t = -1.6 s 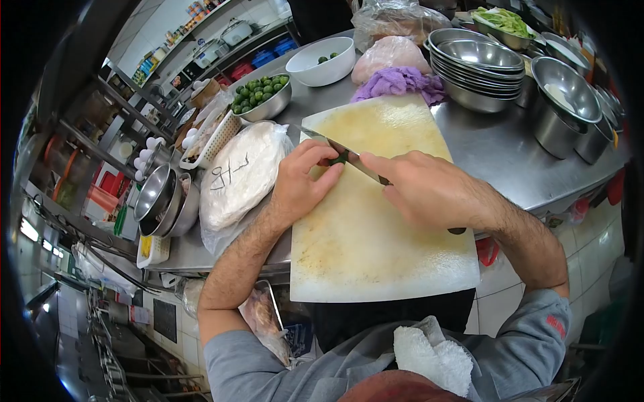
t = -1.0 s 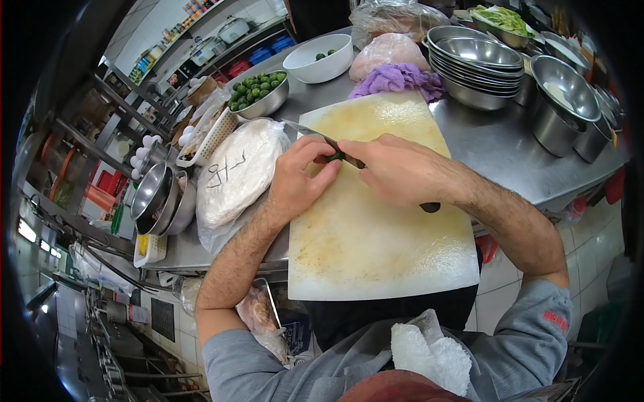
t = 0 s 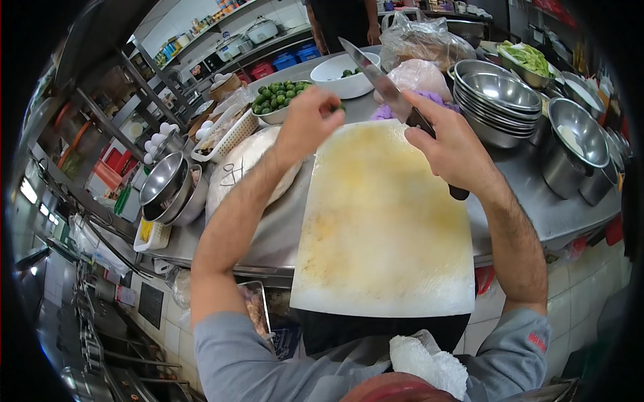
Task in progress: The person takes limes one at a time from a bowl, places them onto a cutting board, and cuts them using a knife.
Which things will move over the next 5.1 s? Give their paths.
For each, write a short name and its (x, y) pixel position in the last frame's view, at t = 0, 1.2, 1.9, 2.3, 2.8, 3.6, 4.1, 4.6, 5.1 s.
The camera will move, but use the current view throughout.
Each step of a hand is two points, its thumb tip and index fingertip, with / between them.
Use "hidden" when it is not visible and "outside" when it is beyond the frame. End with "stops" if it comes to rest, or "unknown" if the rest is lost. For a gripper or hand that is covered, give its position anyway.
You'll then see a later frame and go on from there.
kitchen knife with black handle: (401, 107) (396, 120) (385, 152) (386, 166) (384, 170) (395, 203) (391, 200) (371, 188) (355, 175)
small green lime: hidden (278, 77) (330, 149) (345, 167) stops
left hand: (342, 113)/(337, 103) (277, 77)/(276, 70) (322, 153)/(326, 138) (344, 176)/(342, 157) (342, 177)/(341, 167) stops
right hand: (409, 135)/(402, 105) (410, 141)/(403, 113) (405, 170)/(394, 156) (403, 183)/(388, 156) (403, 188)/(386, 162) (422, 226)/(409, 199) (418, 235)/(400, 196) (391, 204)/(375, 177) (376, 194)/(363, 173)

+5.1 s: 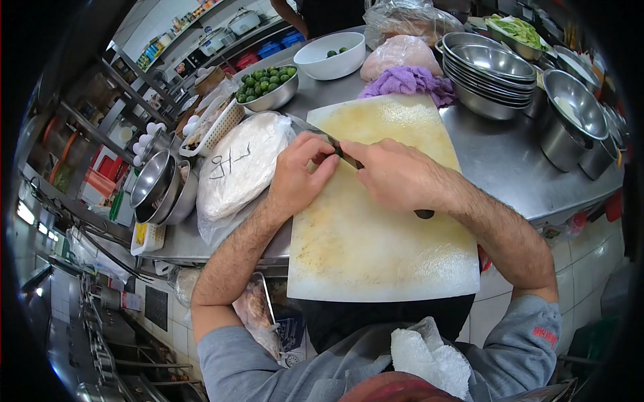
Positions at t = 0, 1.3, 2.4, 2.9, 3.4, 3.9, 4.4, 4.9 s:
kitchen knife with black handle: (344, 155) (388, 96) (382, 110) (378, 131) (373, 153) (374, 151) (384, 172) (377, 171)
small green lime: hidden hidden (311, 115) (342, 154) (338, 155) stops
left hand: (334, 157)/(330, 149) (258, 71)/(267, 61) (308, 125)/(306, 104) (337, 162)/(338, 148) (333, 163)/(331, 153) (334, 164)/(334, 152) (338, 159)/(331, 150) (336, 159)/(330, 151)
right hand: (368, 173)/(353, 152) (405, 114)/(393, 88) (401, 129)/(384, 102) (400, 147)/(378, 127) (397, 170)/(376, 147) (402, 169)/(386, 152) (409, 196)/(393, 167) (412, 204)/(388, 165)

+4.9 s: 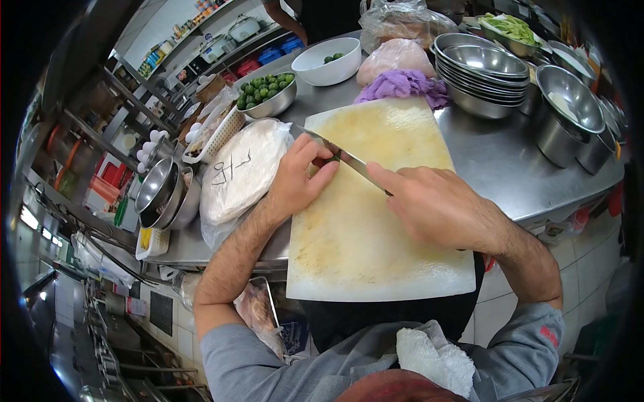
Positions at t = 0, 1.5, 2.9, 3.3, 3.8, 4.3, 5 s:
kitchen knife with black handle: (370, 174) (357, 112) (374, 112) (361, 142) (360, 165) (366, 173) (339, 158)
small green lime: hidden hidden (263, 84) (322, 153) stops
left hand: (332, 163)/(326, 156) (331, 156)/(324, 145) (267, 91)/(263, 81) (321, 160)/(319, 144) (327, 159)/(322, 149) stops
right hand: (405, 205)/(381, 168) (376, 133)/(362, 114) (389, 129)/(378, 105) (378, 155)/(364, 127) (385, 187)/(369, 159) (394, 200)/(376, 166) (361, 173)/(345, 150)

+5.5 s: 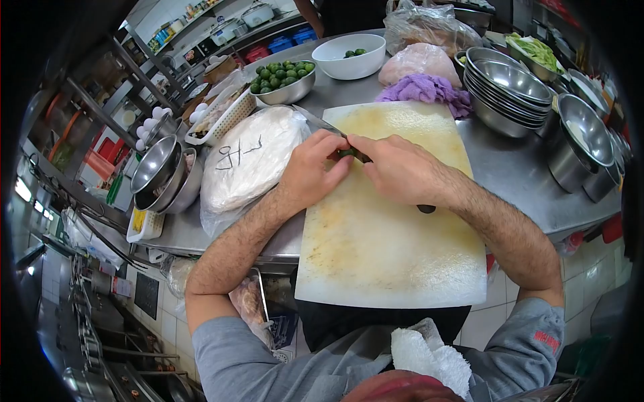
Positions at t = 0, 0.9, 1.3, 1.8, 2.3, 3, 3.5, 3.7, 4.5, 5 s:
kitchen knife with black handle: (351, 149) (408, 94) (400, 104) (394, 112) (396, 115) (379, 147) (387, 161) (388, 157) (383, 157) (363, 149)
small green lime: (346, 152) (331, 70) hidden hidden hidden hidden hidden hidden hidden hidden
small green lime: hidden hidden hidden hidden (265, 70) (343, 151) (345, 148) stops
left hand: (346, 158)/(347, 144) (334, 72)/(326, 65) (293, 42)/(293, 33) (268, 74)/(262, 62) (267, 73)/(263, 62) (343, 157)/(341, 143) (347, 152)/(342, 139) stops
right hand: (372, 167)/(359, 145) (418, 114)/(413, 90) (414, 122)/(411, 102) (408, 130)/(406, 115) (410, 130)/(407, 118) (400, 165)/(385, 138) (412, 184)/(395, 157) (414, 182)/(398, 154) (410, 179)/(391, 153) (385, 165)/(369, 142)

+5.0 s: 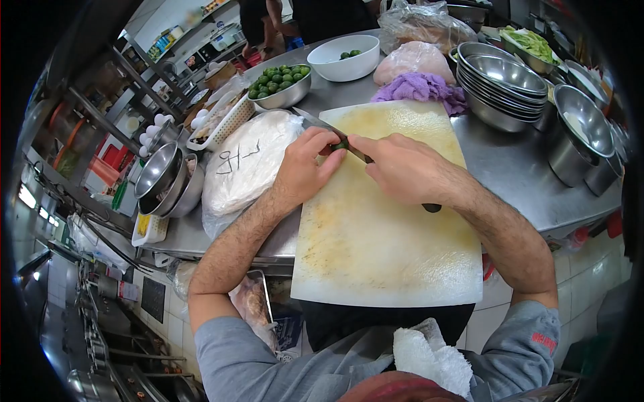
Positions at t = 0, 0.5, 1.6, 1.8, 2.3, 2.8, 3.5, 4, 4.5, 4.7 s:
kitchen knife with black handle: (355, 150) (345, 143) (389, 91) (389, 92) (385, 101) (387, 101) (382, 127) (373, 131) (373, 133) (375, 137)
small green lime: (339, 146) (339, 146) (335, 96) (331, 50) hidden hidden hidden hidden hidden hidden
small green lime: hidden hidden hidden hidden hidden (280, 66) (346, 163) (347, 164) (344, 159) (337, 156)
left hand: (341, 152)/(338, 138) (340, 151)/(339, 136) (339, 104)/(333, 91) (339, 54)/(328, 45) (265, 73)/(261, 67) (276, 67)/(278, 54) (343, 175)/(352, 156) (343, 173)/(348, 153) (342, 168)/(345, 147) (337, 166)/(335, 147)
right hand: (377, 165)/(361, 142) (365, 159)/(349, 138) (400, 111)/(390, 88) (402, 110)/(396, 79) (399, 116)/(394, 94) (402, 117)/(398, 101) (399, 144)/(387, 124) (396, 156)/(379, 131) (399, 156)/(388, 143) (400, 158)/(392, 149)

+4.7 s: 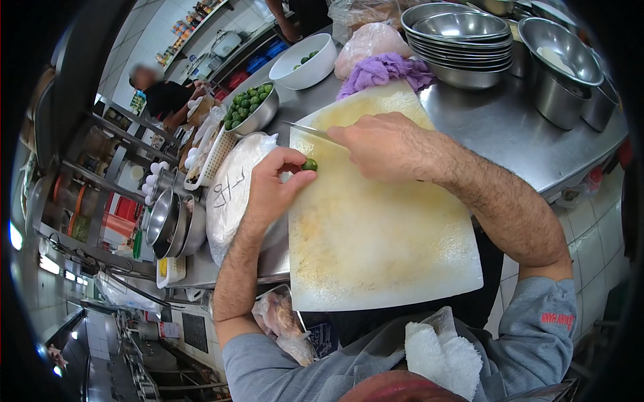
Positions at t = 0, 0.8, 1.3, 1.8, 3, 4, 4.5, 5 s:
kitchen knife with black handle: (335, 139) (335, 157) (343, 159) (323, 158) (328, 127) (343, 101) (341, 104) (338, 127)
left hand: (312, 175)/(305, 158) (306, 162)/(301, 152) (306, 161)/(300, 153) (306, 161)/(300, 152) (307, 156)/(300, 146) (256, 100)/(254, 94) (256, 98)/(251, 93) (304, 150)/(301, 142)
right hand: (366, 153)/(357, 145) (368, 168)/(345, 152) (380, 173)/(349, 150) (357, 174)/(336, 157) (349, 142)/(331, 125) (363, 115)/(351, 95) (369, 114)/(354, 101) (366, 136)/(353, 128)

